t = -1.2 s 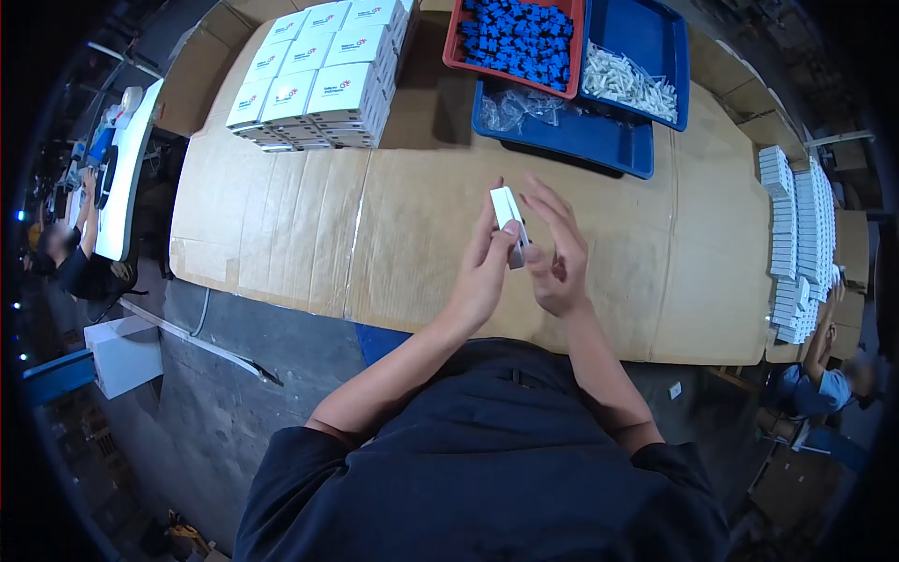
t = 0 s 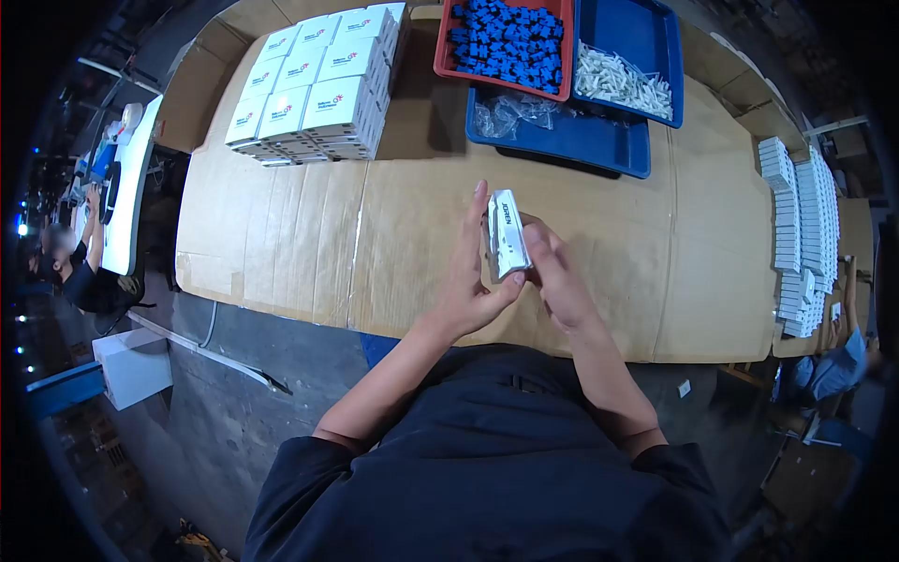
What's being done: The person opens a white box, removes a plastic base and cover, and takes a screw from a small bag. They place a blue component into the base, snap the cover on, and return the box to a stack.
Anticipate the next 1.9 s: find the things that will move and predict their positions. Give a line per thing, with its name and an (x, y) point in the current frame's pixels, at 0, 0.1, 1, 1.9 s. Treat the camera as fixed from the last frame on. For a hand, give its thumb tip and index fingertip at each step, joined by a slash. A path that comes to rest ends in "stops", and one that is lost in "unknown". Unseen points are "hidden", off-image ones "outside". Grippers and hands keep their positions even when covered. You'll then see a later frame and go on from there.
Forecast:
small white cardboard box: (507, 233) (498, 235) (489, 247) (482, 250)
left hand: (524, 275)/(480, 190) (523, 273)/(479, 192) (487, 273)/(481, 206) (473, 285)/(473, 210)
right hand: (524, 231)/(507, 217) (508, 239)/(500, 212) (503, 253)/(483, 236) (498, 255)/(481, 232)

